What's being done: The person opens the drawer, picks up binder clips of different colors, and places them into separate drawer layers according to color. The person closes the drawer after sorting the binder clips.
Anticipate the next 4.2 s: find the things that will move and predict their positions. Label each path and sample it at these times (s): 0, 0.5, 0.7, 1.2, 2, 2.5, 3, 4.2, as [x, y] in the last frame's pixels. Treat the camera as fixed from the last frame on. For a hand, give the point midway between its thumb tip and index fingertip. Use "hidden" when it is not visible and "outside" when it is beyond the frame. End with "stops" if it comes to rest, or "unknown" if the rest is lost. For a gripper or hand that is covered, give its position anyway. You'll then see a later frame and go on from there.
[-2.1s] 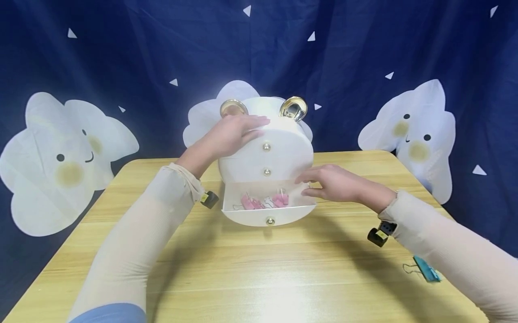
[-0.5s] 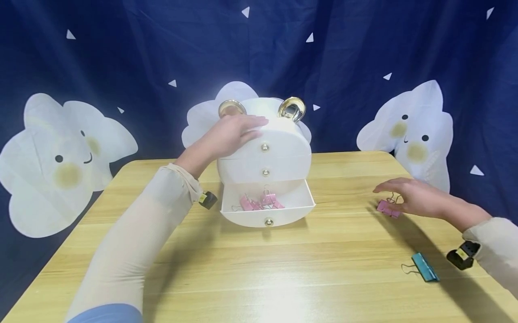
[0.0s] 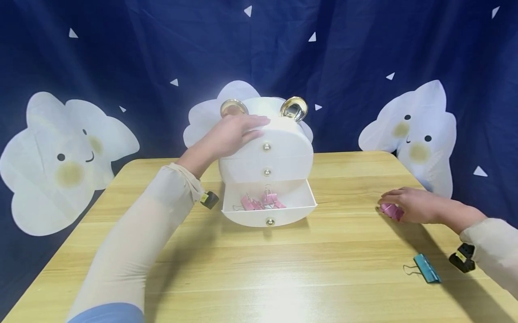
pink binder clip: [392, 211] [387, 211] [380, 205] [359, 198] [326, 187] [305, 188] [297, 192] [285, 199]
right hand: [391, 212] [387, 213] [382, 208] [360, 199] [326, 188] [305, 189] [295, 197] [290, 218]

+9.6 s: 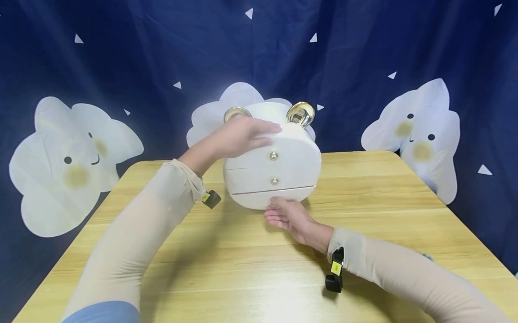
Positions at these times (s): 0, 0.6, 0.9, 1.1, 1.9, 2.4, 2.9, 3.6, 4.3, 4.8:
white top drawer with gold knob: [274, 153] [274, 153] [274, 153] [274, 153] [271, 154] [273, 162] [276, 174] stops
left hand: [275, 135] [273, 134] [269, 130] [267, 131] stops
right hand: [267, 205] [269, 205] [273, 195] [273, 183] [266, 155] [267, 168] [269, 184] [274, 192] [323, 209] [373, 223]

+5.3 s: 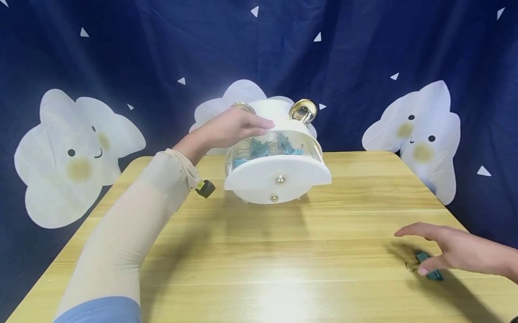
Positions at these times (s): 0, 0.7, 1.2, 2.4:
teal binder clip: [428, 266] [423, 257] [399, 227] [332, 145]
right hand: [409, 254] [419, 264] [395, 231] [331, 148]

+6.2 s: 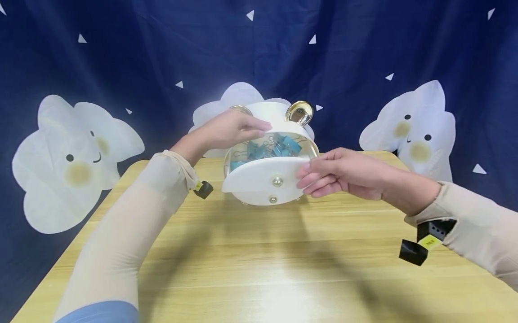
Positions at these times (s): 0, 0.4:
right hand: [301, 174] [280, 191]

